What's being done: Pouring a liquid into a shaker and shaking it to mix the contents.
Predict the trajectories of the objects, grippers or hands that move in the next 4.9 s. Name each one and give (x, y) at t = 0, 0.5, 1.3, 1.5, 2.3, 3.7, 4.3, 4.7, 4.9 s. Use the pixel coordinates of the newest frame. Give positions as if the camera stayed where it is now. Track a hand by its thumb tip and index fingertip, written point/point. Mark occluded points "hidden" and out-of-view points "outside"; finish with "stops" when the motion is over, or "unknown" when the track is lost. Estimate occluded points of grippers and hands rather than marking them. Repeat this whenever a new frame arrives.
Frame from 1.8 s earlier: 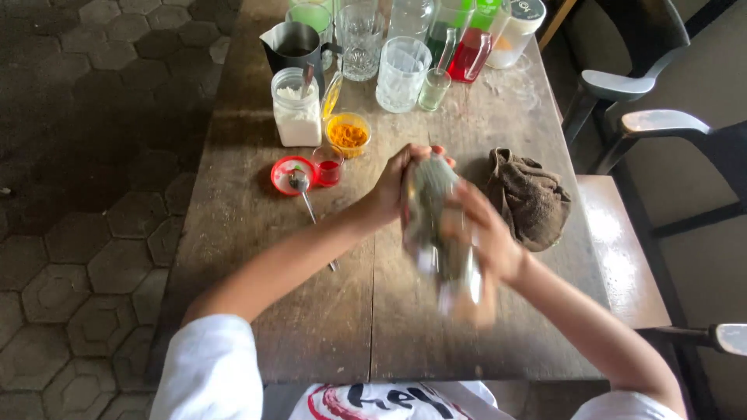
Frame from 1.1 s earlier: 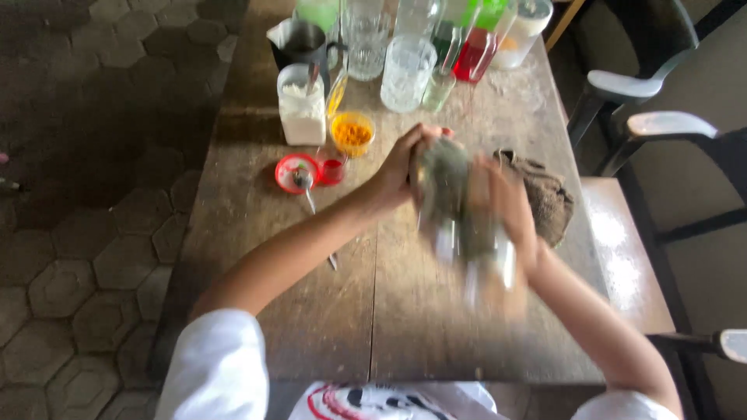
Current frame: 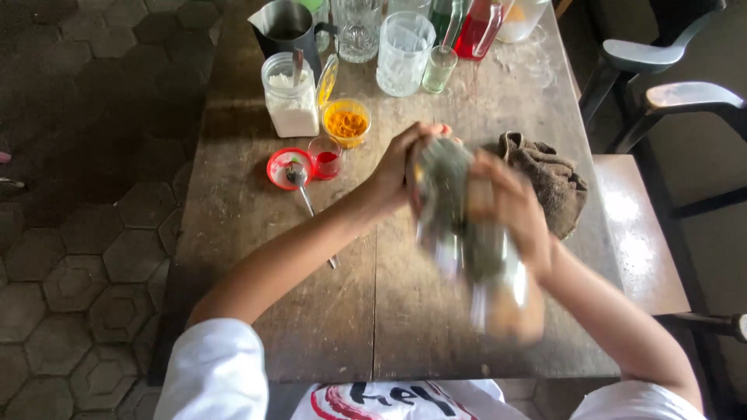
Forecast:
stainless steel cocktail shaker: (465, 222) (470, 190) (478, 215) (472, 210) (469, 202) (459, 252) (461, 176) (461, 121) (465, 104)
left hand: (434, 123)/(444, 130) (449, 119)/(454, 130) (457, 135)/(468, 142) (457, 130)/(459, 140) (461, 135)/(473, 141) (456, 136)/(469, 140) (448, 113)/(456, 118) (422, 132)/(434, 124) (421, 125)/(423, 114)
right hand: (494, 242)/(454, 176) (500, 273)/(479, 181) (485, 264)/(489, 208) (512, 206)/(504, 181) (489, 349)/(500, 324) (448, 281)/(472, 251) (475, 241)/(462, 152) (441, 160)/(511, 78) (441, 137)/(514, 47)

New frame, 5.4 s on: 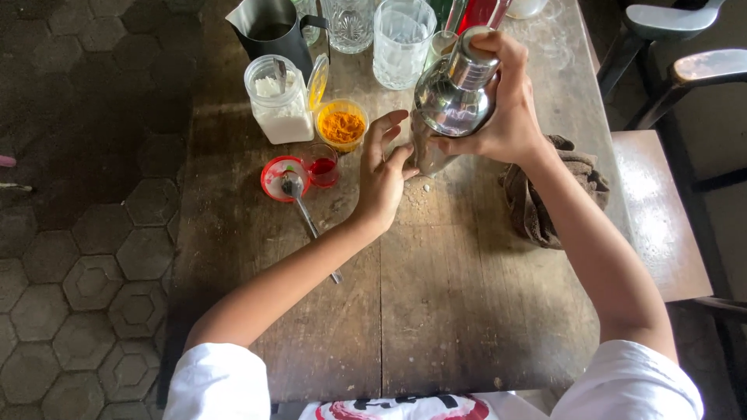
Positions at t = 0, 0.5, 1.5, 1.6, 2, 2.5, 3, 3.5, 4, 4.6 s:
stainless steel cocktail shaker: (451, 103) (455, 103) (465, 112) (463, 109) (459, 99) (461, 90) (459, 94) (454, 106) (437, 102) (417, 82)
brown cloth: (549, 196) (549, 196) (480, 196) (476, 195) (464, 184) (476, 158) (464, 128) (450, 184) (471, 163) (434, 139)
left hand: (408, 147)/(403, 116) (526, 190)/(533, 177) (485, 115)/(479, 30) (486, 117)/(478, 34) (489, 100)/(482, 28) (499, 91)/(482, 27) (479, 58)/(477, 26) (487, 75)/(462, 16) (457, 58)/(426, 52) (423, 28)/(390, 16)
right hand: (436, 139)/(484, 41) (562, 106)/(564, 55) (505, 163)/(493, 151) (502, 162)/(490, 151) (455, 196)/(474, 146) (460, 166)/(499, 138) (444, 144)/(429, 135) (439, 181)/(464, 156) (458, 192)/(477, 124) (421, 140)/(453, 91)

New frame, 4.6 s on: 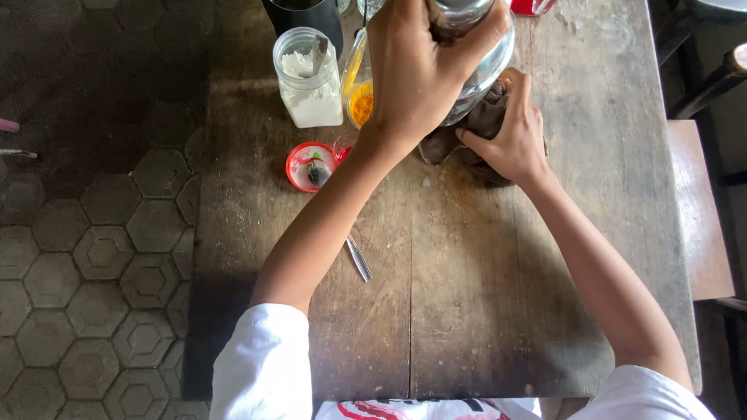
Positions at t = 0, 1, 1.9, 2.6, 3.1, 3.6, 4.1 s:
stainless steel cocktail shaker: (476, 68) (477, 72) (467, 73) (500, 106) (562, 141) (572, 133) (555, 135)
brown cloth: (479, 131) (441, 196) (508, 133) (468, 274) (643, 206) (545, 180) (552, 180)
left hand: (501, 4)/outside (487, 23)/(447, 8) (478, 19)/outside (536, 65)/(499, 12) (625, 114)/(588, 74) (624, 106)/(592, 70) (613, 106)/(603, 69)
right hand: (458, 128)/(500, 74) (435, 219)/(466, 167) (435, 141)/(461, 122) (440, 323)/(428, 293) (573, 259)/(618, 228) (495, 207)/(498, 197) (513, 201)/(519, 192)

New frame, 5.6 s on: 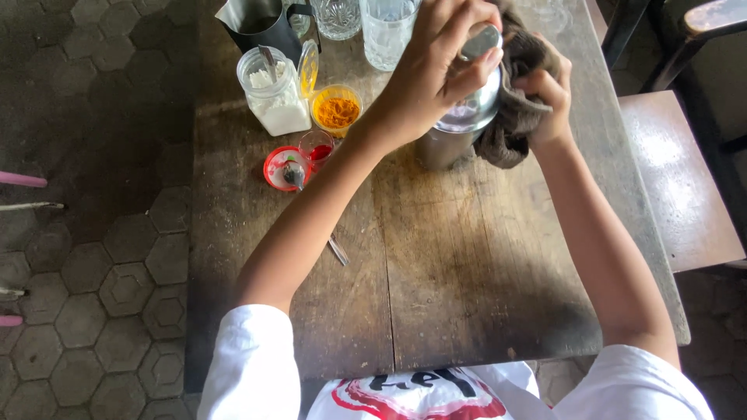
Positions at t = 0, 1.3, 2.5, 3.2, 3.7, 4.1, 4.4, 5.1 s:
stainless steel cocktail shaker: (465, 107) (451, 124) (447, 144) (451, 138) (454, 137) (461, 131) (446, 138) (452, 122)
brown cloth: (516, 99) (506, 136) (473, 201) (484, 162) (484, 162) (485, 167) (485, 160) (454, 188)
left hand: (497, 52)/(492, 31) (473, 109)/(491, 31) (472, 129)/(495, 70) (490, 112)/(447, 60) (485, 114)/(459, 66) (490, 116)/(468, 57) (451, 129)/(472, 59) (470, 95)/(445, 24)
right hand: (519, 84)/(511, 61) (521, 100)/(500, 88) (483, 200)/(493, 175) (505, 151)/(513, 123) (492, 174)/(504, 139) (478, 189)/(495, 154) (479, 186)/(494, 149) (424, 208)/(418, 208)

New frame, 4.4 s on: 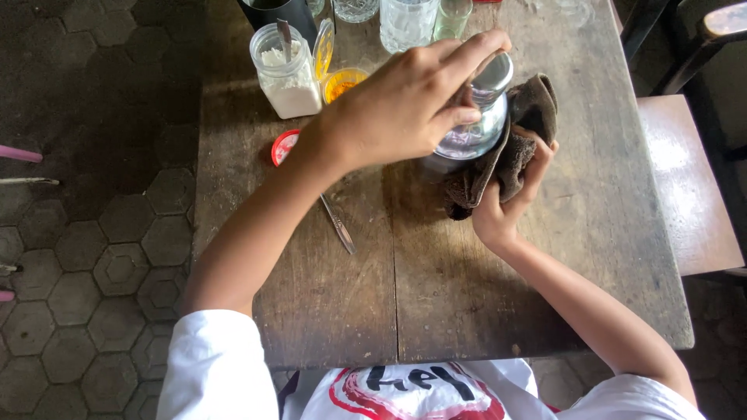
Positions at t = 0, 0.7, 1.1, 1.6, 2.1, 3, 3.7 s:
stainless steel cocktail shaker: (469, 128) (475, 113) (478, 112) (470, 116) (458, 108) stops
brown cloth: (508, 154) (469, 182) (510, 184) (586, 197) (600, 182) stops
left hand: (474, 119)/(505, 46) (495, 85)/(477, 7) (498, 92)/(485, 12) (489, 107)/(497, 22) (461, 186)/(428, 79) (461, 177)/(438, 85) (461, 178)/(434, 82)
right hand: (496, 180)/(516, 143) (436, 201)/(429, 201) (485, 194)/(472, 187) (538, 176)/(558, 124) (435, 113)/(466, 15) (437, 85)/(466, 39) (439, 81)/(472, 42)

